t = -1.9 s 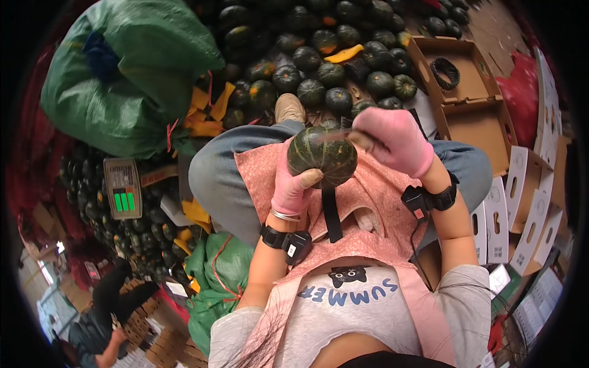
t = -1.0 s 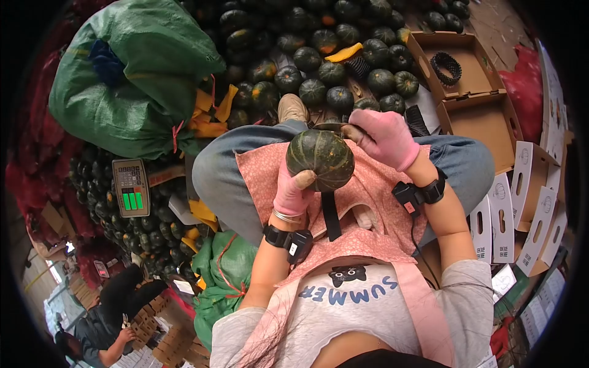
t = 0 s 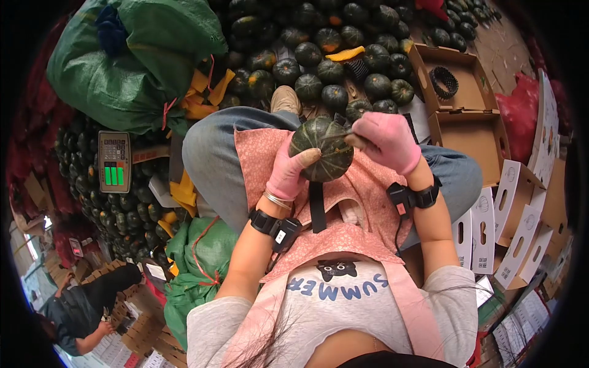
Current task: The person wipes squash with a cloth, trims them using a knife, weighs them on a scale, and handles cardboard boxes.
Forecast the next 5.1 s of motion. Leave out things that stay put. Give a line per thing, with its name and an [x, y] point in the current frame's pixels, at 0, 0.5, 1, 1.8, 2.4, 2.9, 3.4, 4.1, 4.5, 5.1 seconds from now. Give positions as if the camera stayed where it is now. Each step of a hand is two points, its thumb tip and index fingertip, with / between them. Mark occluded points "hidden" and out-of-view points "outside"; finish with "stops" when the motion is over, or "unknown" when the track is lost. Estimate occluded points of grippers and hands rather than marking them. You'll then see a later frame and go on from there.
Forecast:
dark green squash: [321, 149] [316, 144] [314, 143] [309, 142] [312, 154] [314, 157] [318, 152] [324, 148] [319, 142] [309, 147]
small knife with pale handle: [344, 134] [339, 142] [350, 117] [340, 139] [347, 142] [349, 133] [352, 127] [345, 137] [357, 117] [343, 113]
left hand: [318, 151]/[322, 129] [315, 149]/[318, 129] [305, 147]/[312, 123] [289, 144]/[314, 126] [280, 153]/[317, 131] [278, 150]/[315, 132] [289, 148]/[318, 129] [314, 148]/[320, 124] [306, 141]/[316, 122] [277, 136]/[320, 131]
right hand: [350, 140]/[361, 133] [346, 143]/[357, 141] [359, 117]/[364, 117] [346, 145]/[358, 140] [357, 142]/[364, 138] [355, 142]/[363, 138] [356, 133]/[364, 130] [351, 134]/[367, 131] [361, 121]/[370, 126] [345, 125]/[357, 122]

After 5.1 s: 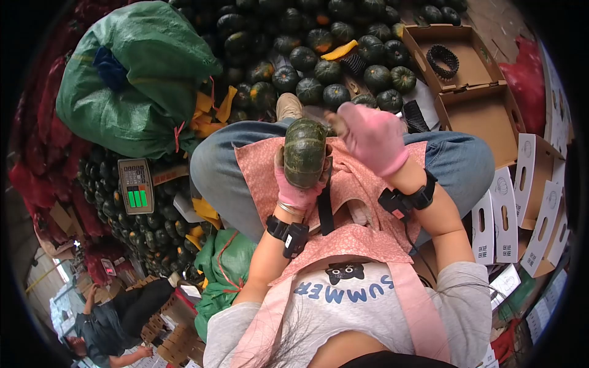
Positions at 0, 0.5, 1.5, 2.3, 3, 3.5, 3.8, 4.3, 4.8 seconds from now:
dark green squash: [305, 153] [297, 154] [301, 157] [295, 145] [294, 142] [295, 142] [296, 141] [300, 142] [305, 144]
small knife with pale handle: [326, 115] [319, 120] [315, 118] [368, 80] [316, 128] [305, 139] [320, 120] [326, 118] [364, 111]
left hand: [273, 146]/[313, 135] [301, 149]/[316, 144] [298, 148]/[320, 143] [250, 154]/[278, 115] [318, 152]/[251, 134] [307, 149]/[257, 134] [307, 152]/[272, 132] [310, 152]/[279, 132] [315, 153]/[272, 129]
right hand: [329, 127]/[342, 122] [324, 124]/[337, 123] [319, 125]/[333, 124] [361, 86]/[368, 72] [312, 139]/[323, 129] [312, 143]/[310, 137] [327, 123]/[326, 116] [332, 123]/[331, 118] [353, 104]/[352, 90]

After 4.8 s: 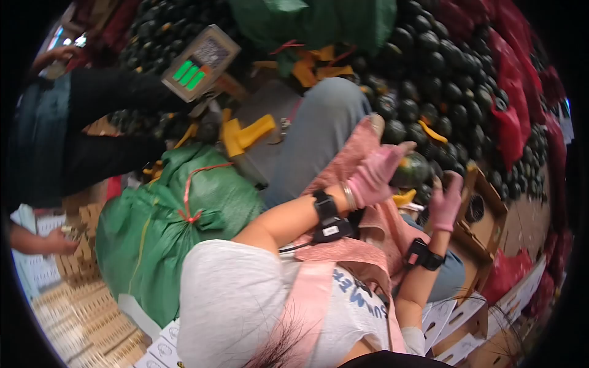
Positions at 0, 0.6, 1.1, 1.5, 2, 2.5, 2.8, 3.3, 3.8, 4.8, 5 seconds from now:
dark green squash: [410, 170] [417, 173] [456, 207] [451, 200] [449, 200] [449, 202] [444, 207] [448, 194] [441, 179] [425, 128] [425, 128]
small knife with pale handle: [437, 189] [413, 225] [429, 252] [428, 242] [425, 242] [426, 240] [422, 237] [416, 231] [418, 219] [440, 135] [436, 133]
pair of yellow foam sleeves: [245, 134] [245, 134] [251, 130] [261, 178] [251, 177] [251, 177] [251, 177] [251, 177] [251, 177] hidden hidden
digital platform scale: [201, 63] [201, 63] [201, 63] [201, 63] [207, 62] [208, 66] [211, 65] [225, 59] stops
left hand: [401, 180]/[411, 142] [381, 143]/[387, 121] [262, 137]/[247, 125] [252, 178]/[252, 159] [190, 38]/[188, 45] [189, 49]/[190, 52] [229, 47]/[224, 34] [326, 114]/[337, 90] [353, 125]/[351, 85] [387, 104]/[377, 83] [391, 102]/[383, 86]
right hand: [437, 179]/[445, 172] [439, 190]/[425, 165] [468, 229]/[455, 203] [462, 221]/[445, 200] [465, 217]/[449, 202] [460, 218]/[448, 204] [448, 225]/[445, 216] [444, 208]/[439, 197] [443, 187]/[438, 180] [441, 141]/[441, 138] [438, 137]/[438, 136]

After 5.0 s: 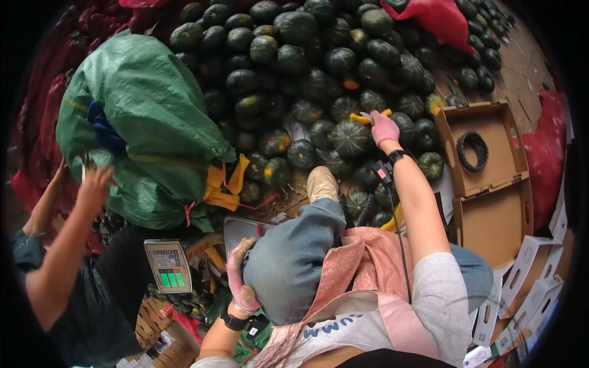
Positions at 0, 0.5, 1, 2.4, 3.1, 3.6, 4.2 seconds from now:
small knife with pale handle: [369, 118] [421, 168] hidden [471, 252] [459, 248] [461, 240] [451, 216]
yellow foam sleeve: [370, 117] [402, 161] [409, 160] stops
left hand: [249, 292]/[243, 245] [248, 295]/[226, 258] [311, 326]/[310, 323] [258, 301]/[220, 288] [257, 296]/[238, 280] [257, 298]/[237, 282] [229, 255]/[225, 235]
right hand: [375, 120]/[374, 118] [412, 168]/[429, 161] [326, 330]/[321, 333] [468, 251]/[473, 241] [456, 250]/[459, 238] [455, 242]/[456, 231] [445, 224]/[449, 210]

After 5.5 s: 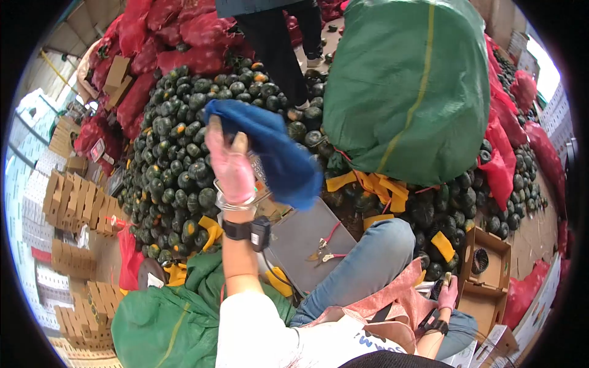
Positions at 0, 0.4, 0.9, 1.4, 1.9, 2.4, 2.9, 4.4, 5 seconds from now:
small knife with pale handle: [447, 279] [443, 283] [437, 282] [436, 289] hidden hidden hidden [436, 279] [448, 265]
digital platform scale: [260, 177] [260, 177] [260, 177] [252, 174] [251, 180] [246, 163] stops
blue cloth: [271, 150] [249, 169] [249, 168] [246, 162] stops
left hand: [243, 136]/[218, 115] [259, 173]/[247, 147] [257, 166]/[241, 148] [286, 232]/[267, 220] [298, 195]/[291, 181] [302, 186]/[289, 167] [282, 204]/[277, 207] [299, 205]/[303, 213] [404, 212]/[405, 194]
right hand: [446, 278]/[448, 277] [442, 282]/[443, 281] [437, 281]/[439, 280] [435, 290]/[437, 287] [425, 297]/[427, 294] [430, 295]/[430, 294] [427, 296]/[428, 294] [433, 286]/[439, 280] [447, 264]/[447, 266]

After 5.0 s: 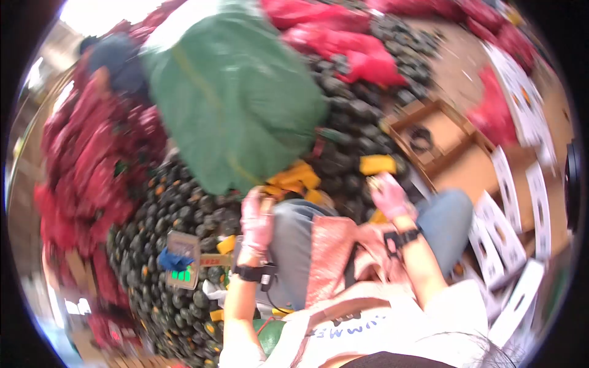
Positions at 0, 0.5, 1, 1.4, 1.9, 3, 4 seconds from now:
small knife with pale handle: [373, 183] [371, 183] [402, 142] [412, 150] hidden [406, 123] hidden
black foam net ring: [421, 140] [421, 140] [422, 138] [419, 143] [418, 139] [377, 139] hidden
open brown cardboard box: [430, 135] [430, 135] [430, 135] [430, 135] [430, 135] [419, 109] [285, 75]
left hand: [270, 200]/[260, 188] [284, 196]/[286, 188] [275, 198]/[278, 199] [271, 195]/[273, 197] [266, 202]/[268, 203] [263, 204]/[266, 202] [274, 160]/[250, 147]
right hand: [371, 184]/[375, 185] [370, 183]/[373, 186] [408, 141]/[409, 137] [419, 154]/[416, 149] [421, 149]/[421, 151] [406, 129]/[407, 127] [381, 160]/[379, 157]

